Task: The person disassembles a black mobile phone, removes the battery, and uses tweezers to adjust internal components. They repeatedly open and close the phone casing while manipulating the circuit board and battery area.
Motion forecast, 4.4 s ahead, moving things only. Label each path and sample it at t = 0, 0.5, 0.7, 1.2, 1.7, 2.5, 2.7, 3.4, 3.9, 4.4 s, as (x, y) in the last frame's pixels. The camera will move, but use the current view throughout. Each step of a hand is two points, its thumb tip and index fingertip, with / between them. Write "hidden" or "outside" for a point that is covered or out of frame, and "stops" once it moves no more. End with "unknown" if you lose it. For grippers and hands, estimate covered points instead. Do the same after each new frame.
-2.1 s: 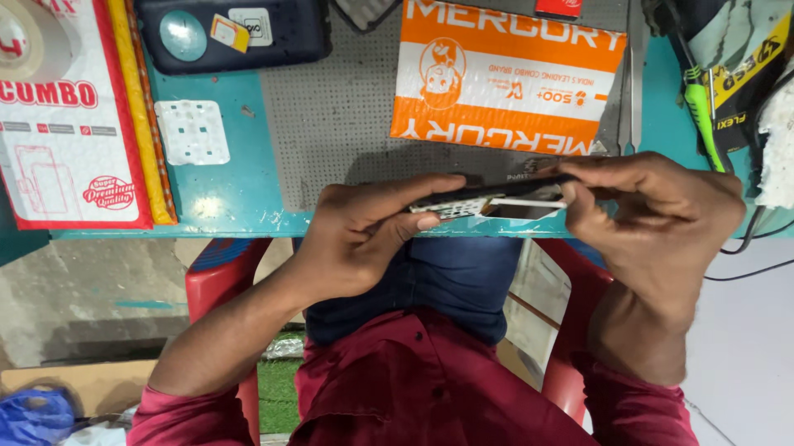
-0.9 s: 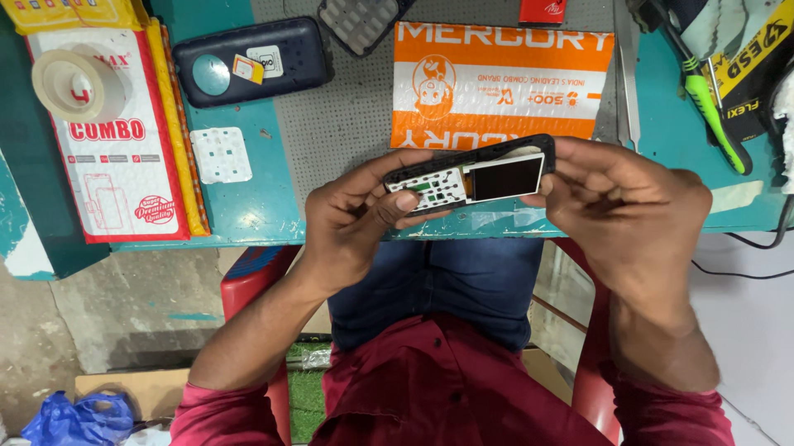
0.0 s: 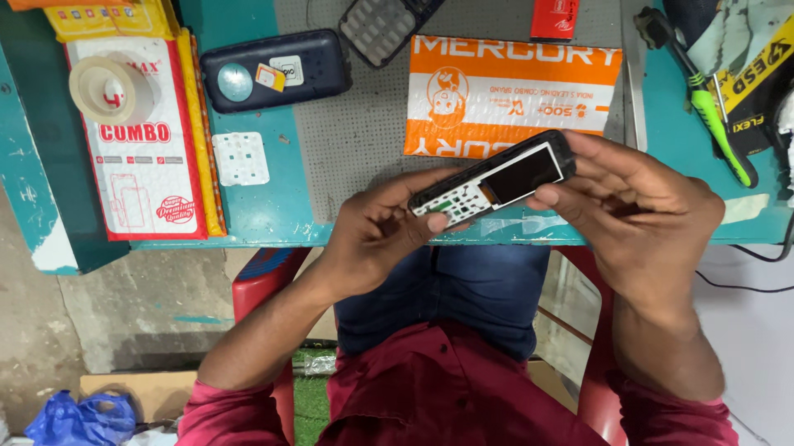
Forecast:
opened black phone with screen and circuit board: (491, 183) (482, 196) (484, 197) (488, 203) (490, 202) (425, 253) (404, 209) (479, 197) hidden hidden
left hand: (440, 222)/(457, 173) (467, 217)/(486, 195) (468, 217)/(485, 209) (472, 226)/(491, 210) (467, 225)/(490, 210) (410, 262)/(439, 233) (379, 236)/(415, 214) (455, 238)/(464, 203) unknown
right hand: (548, 184)/(571, 141) (530, 186)/(541, 140) (528, 188)/(545, 136) (529, 192)/(546, 149) (524, 187)/(542, 146) (581, 163)/(587, 114) (569, 159)/(569, 112) (515, 223)/(541, 195) (427, 273)/(425, 268) (443, 267)/(439, 269)

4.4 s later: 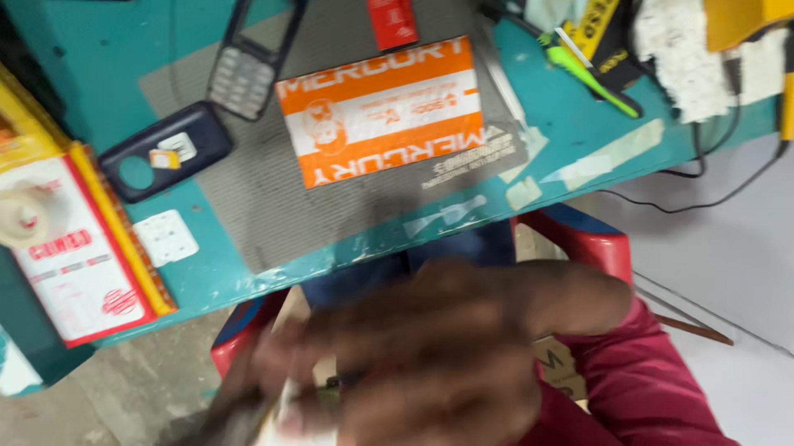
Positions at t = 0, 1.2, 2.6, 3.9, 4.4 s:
opened black phone with screen and circuit board: hidden (379, 211) (360, 203) (372, 198) (379, 211)
right hand: (356, 296)/(344, 304) (388, 203)/(375, 151) (396, 248)/(405, 242) (404, 245)/(423, 250) (422, 262)/(443, 248)

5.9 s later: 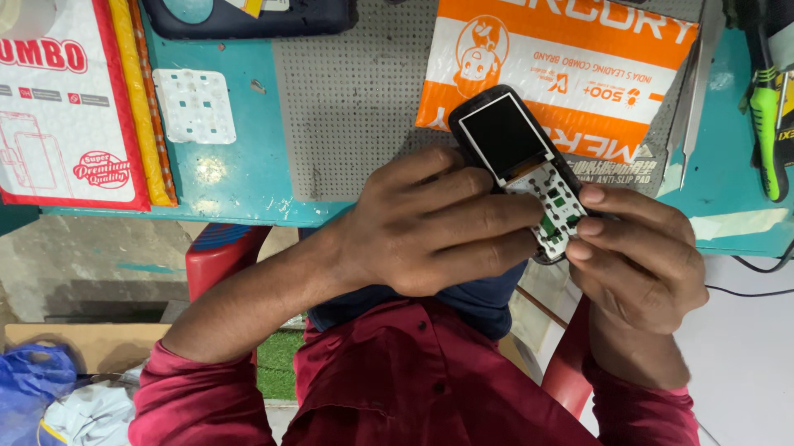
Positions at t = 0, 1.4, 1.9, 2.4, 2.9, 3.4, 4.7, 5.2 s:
opened black phone with screen and circuit board: (525, 173) (537, 169) (555, 148) (546, 140) (549, 142) (545, 140) (541, 143) (546, 131)
left hand: (520, 229)/(536, 231) (540, 225)/(552, 222) (545, 222)/(570, 199) (540, 214)/(551, 198) (539, 221)/(561, 209) (544, 216)/(561, 205) (546, 206)/(575, 186) (569, 200)/(594, 172)
right hand: (546, 236)/(576, 242) (584, 218)/(616, 232) (601, 212)/(636, 215) (594, 207)/(621, 213) (583, 213)/(616, 222) (580, 212)/(612, 223) (589, 196)/(612, 217) (605, 183)/(626, 196)

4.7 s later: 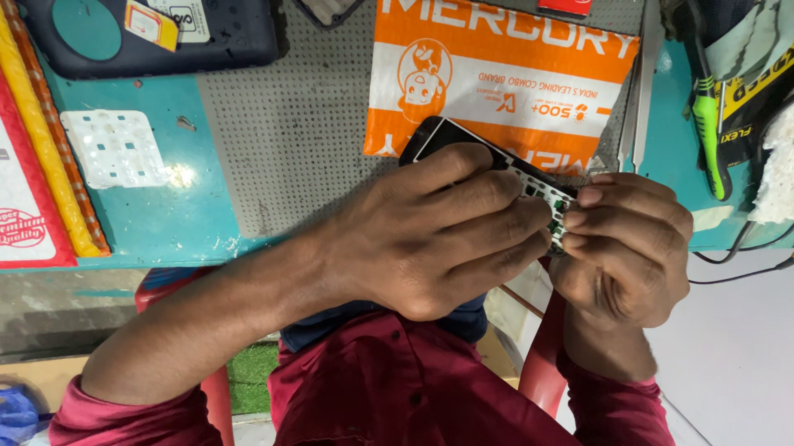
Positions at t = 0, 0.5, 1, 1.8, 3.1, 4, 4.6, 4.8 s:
opened black phone with screen and circuit board: (502, 167) (507, 155) (564, 168) (545, 168) (561, 163) (563, 164) (564, 167) (569, 170)
left hand: (510, 240)/(538, 222) (533, 234)/(558, 208) (581, 153)/(602, 112) (563, 153)/(593, 100) (585, 140)/(599, 94) (573, 143)/(597, 100) (573, 146)/(589, 110) (573, 151)/(590, 115)
right hand: (556, 220)/(580, 240) (571, 207)/(593, 219) (622, 134)/(661, 114) (602, 136)/(643, 111) (636, 149)/(651, 114) (645, 158)/(657, 128) (638, 161)/(652, 132) (648, 167)/(651, 138)

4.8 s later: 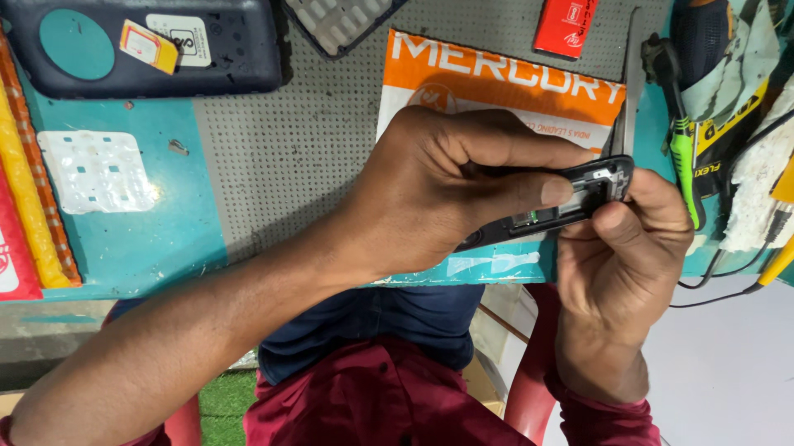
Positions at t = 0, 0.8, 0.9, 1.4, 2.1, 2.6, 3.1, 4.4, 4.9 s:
opened black phone with screen and circuit board: (548, 208) (552, 188) (549, 189) (580, 209) outside outside outside outside (574, 398)
left hand: (556, 193)/(569, 162) (568, 164)/(581, 130) (572, 162)/(579, 134) (570, 183)/(581, 167) outside outside outside outside outside/(671, 414)
right hand: (614, 205)/(615, 180) (568, 188)/(593, 162) (566, 186)/(602, 159) (610, 200)/(657, 187) outside outside outside outside (646, 357)/(689, 324)

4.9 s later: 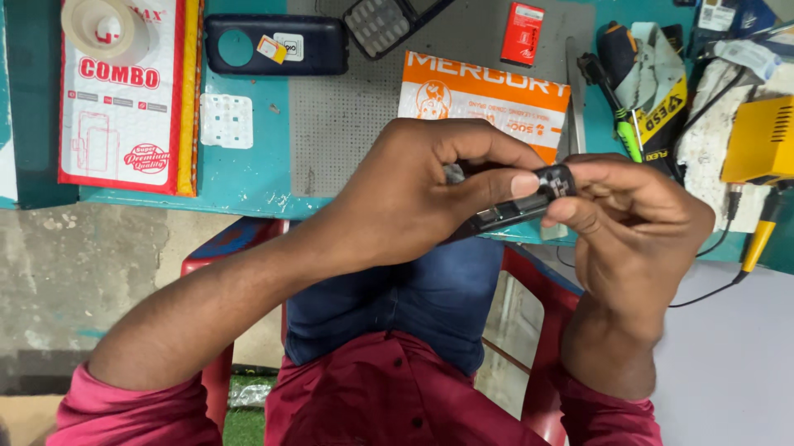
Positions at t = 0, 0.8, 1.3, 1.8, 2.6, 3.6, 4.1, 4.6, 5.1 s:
opened black phone with screen and circuit board: (509, 207) (499, 199) (514, 177) (557, 177) (575, 193) (545, 189) (545, 182) (551, 180) (567, 171)
left hand: (531, 185)/(540, 170) (523, 165)/(528, 160) (502, 153)/(512, 140) (552, 259)/(555, 223) (539, 277)/(555, 277) (533, 246)/(539, 239) (542, 248)/(544, 235) (540, 246)/(542, 239) (536, 244)/(549, 236)
right hand: (556, 195)/(575, 170) (545, 174)/(550, 161) (554, 173)/(573, 159) (560, 234)/(597, 246) (564, 276)/(600, 291) (554, 265)/(592, 273) (541, 241)/(602, 262) (543, 259)/(583, 260) (542, 250)/(583, 259)

